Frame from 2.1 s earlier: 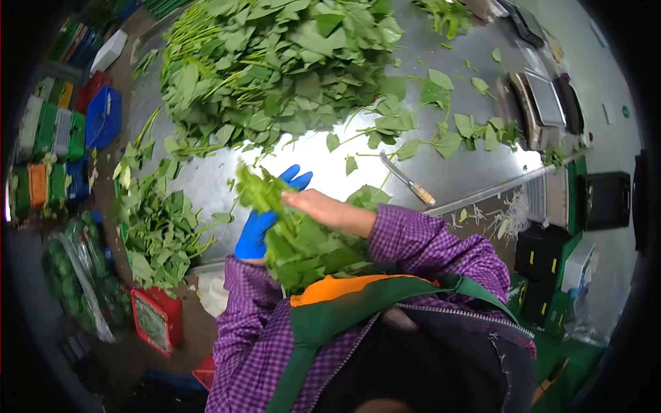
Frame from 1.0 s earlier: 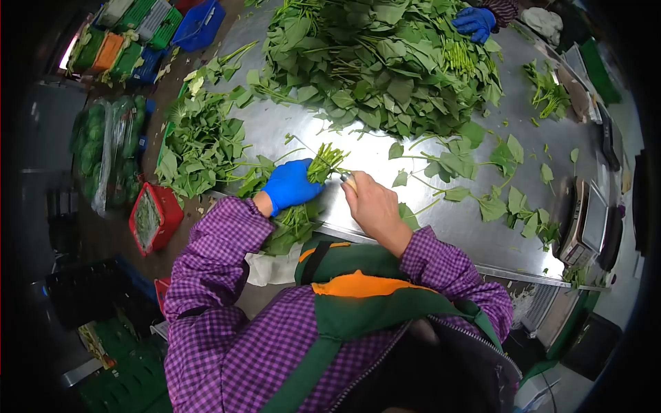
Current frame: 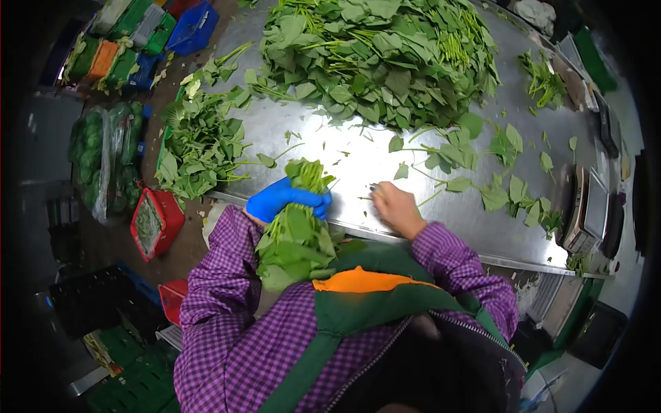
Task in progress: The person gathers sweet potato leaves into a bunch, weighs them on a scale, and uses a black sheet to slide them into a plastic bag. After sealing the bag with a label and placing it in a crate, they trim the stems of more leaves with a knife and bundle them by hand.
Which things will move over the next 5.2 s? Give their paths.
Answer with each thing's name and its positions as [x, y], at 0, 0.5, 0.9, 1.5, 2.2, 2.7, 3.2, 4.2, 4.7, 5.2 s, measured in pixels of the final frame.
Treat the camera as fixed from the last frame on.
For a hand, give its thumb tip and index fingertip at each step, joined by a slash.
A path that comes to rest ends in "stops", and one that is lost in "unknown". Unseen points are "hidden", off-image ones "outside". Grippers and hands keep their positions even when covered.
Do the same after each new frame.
bunch of sweet potato leaves: [297, 222] [363, 212] [348, 188] [333, 204] [313, 193] [362, 216] [360, 228] [360, 230] [359, 228] [366, 226]
wooden-handled knife: [374, 189] [394, 182] [412, 177] stops
left hand: [316, 199]/[326, 194] [357, 196]/[377, 170] [345, 220]/[346, 199] [322, 218]/[326, 206] [296, 203]/[304, 186] [330, 231]/[344, 211] [327, 243]/[341, 222] [332, 237]/[346, 213] [340, 229]/[352, 209] [344, 232]/[355, 213]
right hand: [373, 197]/[379, 189] [400, 221]/[395, 170] [359, 203]/[352, 196] [352, 200]/[344, 203] [332, 224]/[331, 218] [430, 188]/[427, 179] [445, 135]/[443, 131] [461, 139]/[462, 128] [390, 201]/[395, 192] [448, 143]/[451, 139]

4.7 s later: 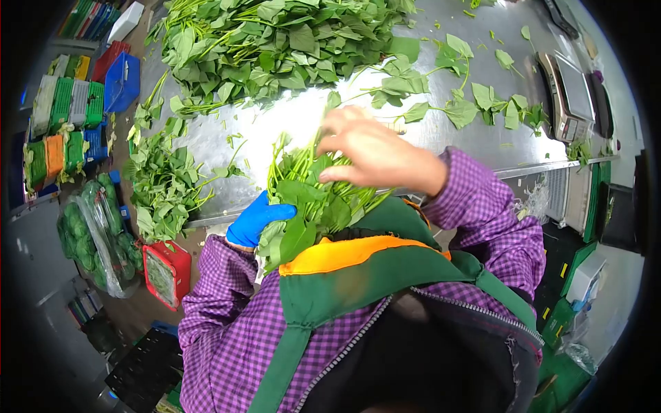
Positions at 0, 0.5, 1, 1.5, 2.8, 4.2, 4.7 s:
right hand: [327, 162]/[330, 150] [360, 73]/[366, 69] [382, 63]/[391, 64] [373, 191]/[369, 183] [360, 190]/[371, 167] [384, 127]/[366, 126] [331, 147]/[314, 135]

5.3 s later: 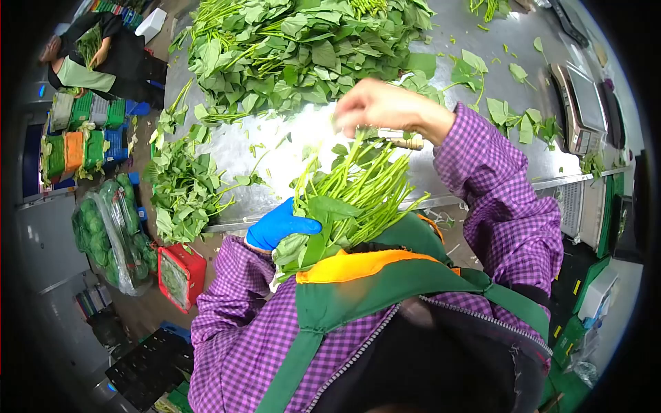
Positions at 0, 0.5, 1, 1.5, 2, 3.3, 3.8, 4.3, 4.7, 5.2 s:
bunch of sweet potato leaves: [341, 204] [340, 202] [340, 200] [332, 192] [325, 194] [324, 138] [325, 150] [328, 147] [320, 147] [341, 146]
left hand: [317, 230]/[329, 198] [305, 227]/[312, 197] [310, 224]/[321, 197] [308, 220]/[319, 195] [304, 221]/[315, 197] [313, 191]/[330, 188] [326, 176]/[336, 173] [340, 164]/[352, 156] [339, 164]/[350, 153] [362, 176]/[365, 161]
right hand: [346, 132]/[351, 133] [389, 134]/[377, 130] [387, 175]/[373, 162] [387, 158]/[380, 140] [420, 144]/[420, 145] [330, 169]/[332, 156] [339, 168]/[339, 167] [353, 166]/[358, 153] [354, 180]/[355, 179] [362, 167]/[367, 167]

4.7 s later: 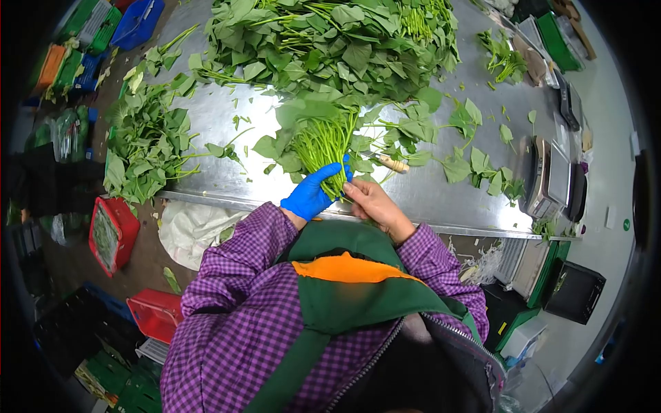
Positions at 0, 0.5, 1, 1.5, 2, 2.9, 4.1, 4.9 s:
bunch of sweet potato leaves: [318, 142] [341, 149] [347, 158] [341, 157] [338, 159] [342, 159] stops
left hand: [333, 166]/[344, 157] [357, 186]/[360, 171] [336, 171]/[357, 178] [332, 171]/[352, 178] [329, 169]/[351, 175] [337, 176]/[354, 182] [334, 161]/[357, 171] [334, 163]/[357, 175]
right hand: [346, 186]/[340, 185] [358, 176]/[356, 176] [363, 172]/[354, 183] [353, 158]/[359, 159] [355, 151]/[357, 147] [358, 198]/[363, 194] [352, 159]/[351, 152] [357, 162]/[357, 156]

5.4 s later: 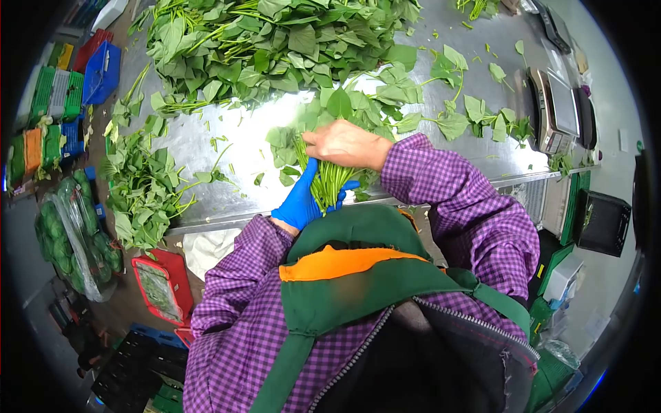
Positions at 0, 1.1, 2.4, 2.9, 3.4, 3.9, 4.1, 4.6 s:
bunch of sweet potato leaves: [325, 150] [328, 144] [283, 138] [265, 157] [271, 163] [304, 147] [303, 140] [312, 176]
left hand: [314, 157]/[343, 161] [341, 194]/[345, 178] [219, 129]/[237, 101] [218, 145]/[237, 120] [217, 155]/[234, 132] [247, 141]/[272, 117] [248, 143]/[272, 119] [251, 153]/[280, 139]
right hand: [321, 153]/[325, 149] [381, 167]/[380, 161] [379, 154]/[380, 141] [268, 173]/[272, 166] [299, 160]/[295, 161] [274, 171]/[287, 167] [277, 166]/[281, 163] [319, 109]/[314, 98]

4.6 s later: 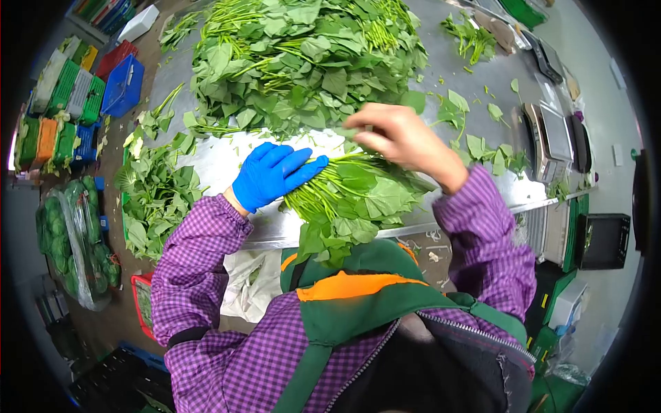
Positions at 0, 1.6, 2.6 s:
bunch of sweet potato leaves: [346, 194] [290, 160] [488, 151]
left hand: [293, 171]/[322, 159] [238, 181]/[240, 169] [483, 204]/[480, 183]
right hand: [360, 135]/[356, 126] [412, 165]/[407, 160] [491, 184]/[491, 165]

